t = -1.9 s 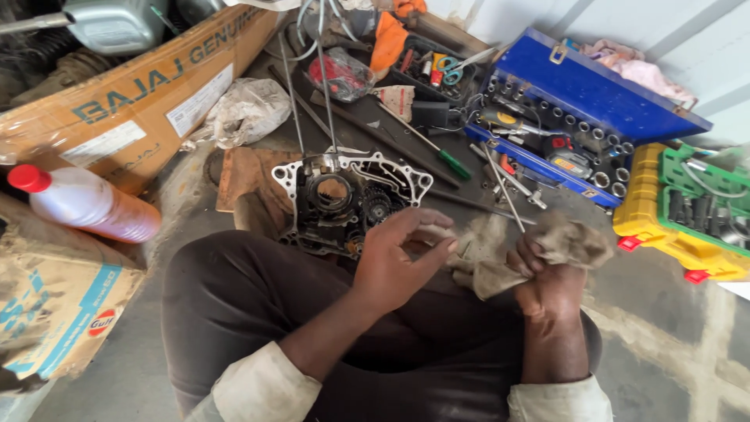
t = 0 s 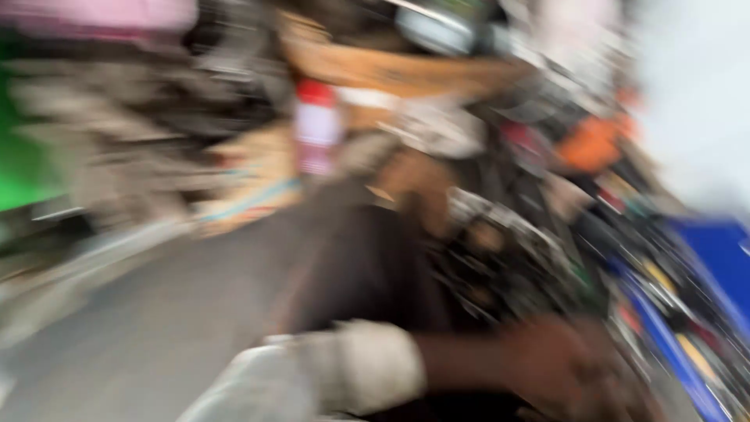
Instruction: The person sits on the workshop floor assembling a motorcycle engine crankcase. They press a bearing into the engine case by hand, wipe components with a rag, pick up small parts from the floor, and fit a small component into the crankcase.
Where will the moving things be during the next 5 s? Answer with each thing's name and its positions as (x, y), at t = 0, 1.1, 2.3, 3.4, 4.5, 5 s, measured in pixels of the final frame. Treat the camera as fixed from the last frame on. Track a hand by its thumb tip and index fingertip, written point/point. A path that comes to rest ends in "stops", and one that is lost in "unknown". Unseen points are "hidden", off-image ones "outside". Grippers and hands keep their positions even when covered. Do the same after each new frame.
dirty grey-brown rag: hidden (575, 386) (603, 386) (602, 389) (606, 400) (604, 391)
engine crankcase half with long studs: (498, 258) (527, 328) (532, 329) (531, 328) (531, 326) (529, 321)
left hand: (599, 371)/(605, 344) (559, 350)/(598, 293) (560, 352)/(594, 291) (559, 354)/(594, 292) (552, 352)/(592, 287) (559, 338)/(592, 289)

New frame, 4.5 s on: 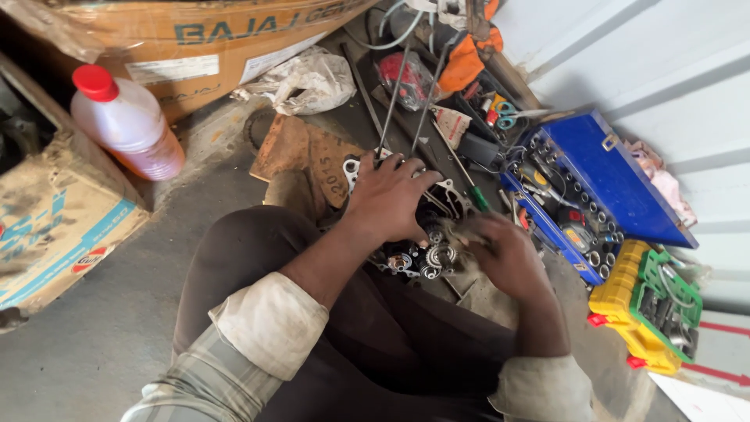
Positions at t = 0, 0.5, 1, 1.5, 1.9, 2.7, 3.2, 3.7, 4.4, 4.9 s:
dirty grey-brown rag: (472, 267) (469, 262) (466, 262) (462, 260) (474, 261) (487, 292) (460, 261) (461, 274) (449, 299) (559, 318)
left hand: (421, 249)/(433, 172) (423, 233)/(434, 174) (416, 239)/(434, 174) (412, 235)/(435, 175) (419, 220)/(435, 175) (418, 215)/(436, 173) (417, 258)/(442, 175) (430, 260)/(442, 172) (432, 266)/(445, 170) (468, 234)/(519, 239)
right hand: (468, 242)/(459, 224) (464, 236)/(448, 218) (456, 228)/(440, 211) (455, 225)/(437, 209) (473, 225)/(454, 210) (509, 255)/(508, 263) (459, 263)/(458, 244) (459, 276)/(459, 260) (458, 283)/(450, 279) (572, 314)/(535, 293)

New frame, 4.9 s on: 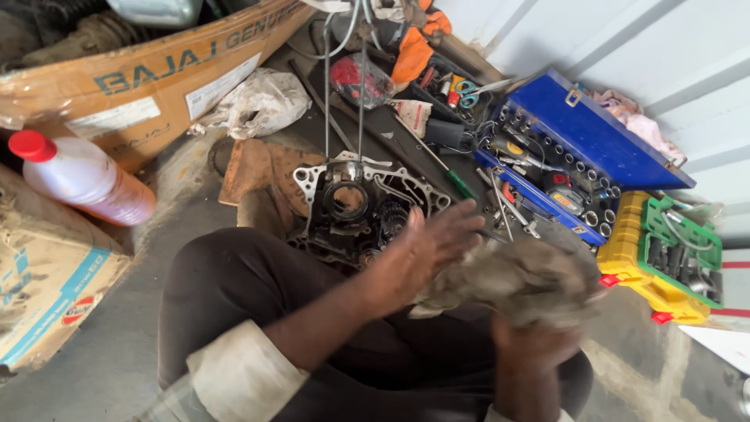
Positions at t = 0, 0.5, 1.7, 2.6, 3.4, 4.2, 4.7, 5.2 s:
dirty grey-brown rag: (521, 281) (488, 275) (478, 217) stops
left hand: (417, 216)/(473, 211) (497, 371)/(534, 323) (365, 115)/(342, 115) (369, 122)/(338, 118) (370, 124)/(338, 119) (373, 184)/(355, 169) (378, 273)/(366, 241) (380, 274)/(359, 254)
right hand: (535, 275)/(500, 261) (532, 229)/(535, 239) (412, 248)/(437, 269) (412, 264)/(413, 247) (404, 261)/(415, 241) (404, 263)/(421, 241) (407, 262)/(424, 247) (411, 253)/(431, 265)

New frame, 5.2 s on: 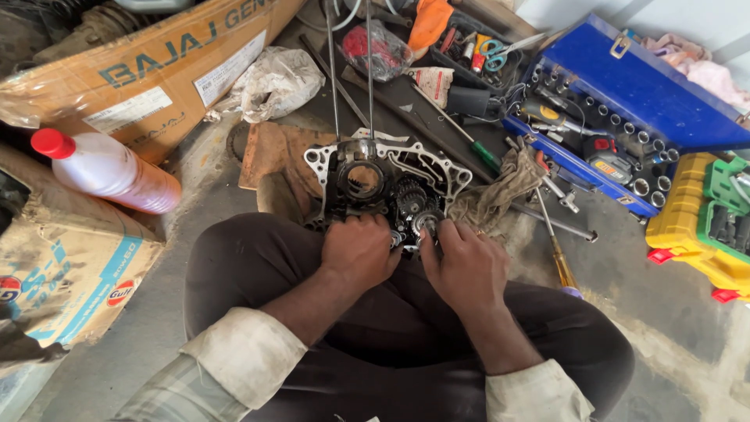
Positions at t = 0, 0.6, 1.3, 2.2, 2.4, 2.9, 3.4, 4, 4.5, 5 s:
left hand: (395, 255)/(373, 234) (401, 246)/(375, 246) (403, 248)/(373, 246) (403, 247)/(377, 245) (408, 246)/(376, 247) (400, 248)/(376, 231) (406, 255)/(374, 230) (375, 260)/(370, 229) stops
right hand: (422, 232)/(444, 244) (421, 232)/(444, 243) (415, 236)/(449, 256) (434, 247)/(427, 226) (422, 238)/(448, 247) (432, 243)/(436, 235) (423, 233)/(447, 248) (428, 243)/(437, 232) (420, 238)/(453, 243) (421, 234)/(452, 241)

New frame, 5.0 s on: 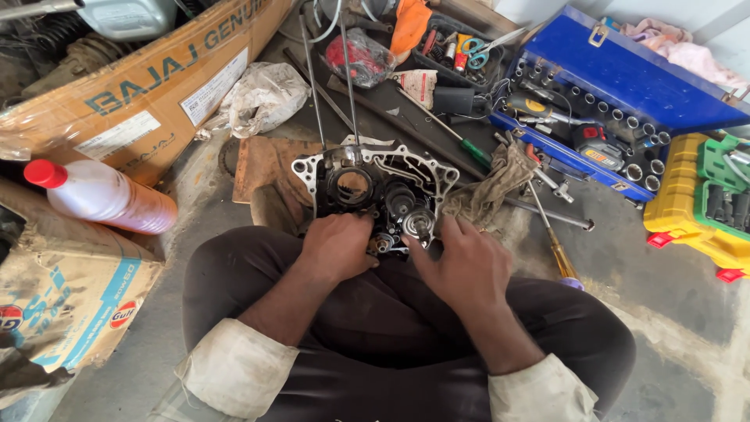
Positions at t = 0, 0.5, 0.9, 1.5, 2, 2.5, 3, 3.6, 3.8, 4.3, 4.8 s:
dirty grey-brown rag: (492, 188) (492, 188) (492, 188) (492, 188) (492, 188) (481, 213) (494, 195) (491, 186) (538, 186) (408, 280) (406, 284)
engine crankcase half with long studs: (373, 199) (381, 197) (381, 194) (383, 195) (381, 198) (383, 199) (395, 196) (400, 200) stops
silver transmission gear: (417, 224) (426, 222) (429, 219) (429, 219) (427, 221) (442, 219) stops
left hand: (373, 265)/(361, 236) (378, 264)/(364, 233) (378, 263)/(364, 233) (380, 263)/(366, 232) (379, 265)/(366, 233) (379, 267)/(366, 234) (406, 236)/(368, 235) (397, 225)/(366, 223) (384, 210)/(377, 212) (396, 290)/(411, 254) (425, 292)/(424, 284)
right hand: (410, 235)/(442, 240) (414, 235)/(439, 244) (417, 226)/(439, 243) (415, 230)/(442, 246) (415, 233)/(439, 245) (481, 202)/(488, 194) (460, 228)/(460, 217) (521, 164)/(515, 177) (610, 152)/(583, 131) (423, 287)/(448, 261) (419, 276)/(402, 267)

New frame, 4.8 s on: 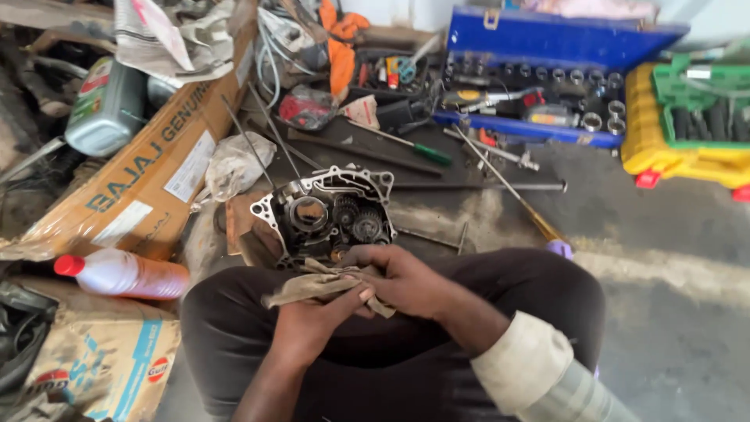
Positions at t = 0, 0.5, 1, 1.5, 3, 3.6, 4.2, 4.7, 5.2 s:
dirty grey-brown rag: (332, 287) (346, 277) (422, 194) (430, 203) stops
engine crankcase half with long studs: (326, 217) (326, 217) (326, 217) (326, 217) (335, 221) (331, 206) (328, 183) stops
left hand: (362, 292)/(366, 285) (299, 276)/(328, 229) (360, 262)/(355, 233) (302, 202)/(285, 189) (284, 203)/(267, 208) (285, 172)/(266, 180) stops
right hand: (352, 279)/(341, 275) (335, 294)/(343, 269) (419, 186)/(423, 175) (417, 184)/(431, 176) (397, 227)/(405, 230) (390, 204)/(392, 211) (393, 176)/(384, 192) (394, 191)/(386, 196) (392, 196)/(389, 195)

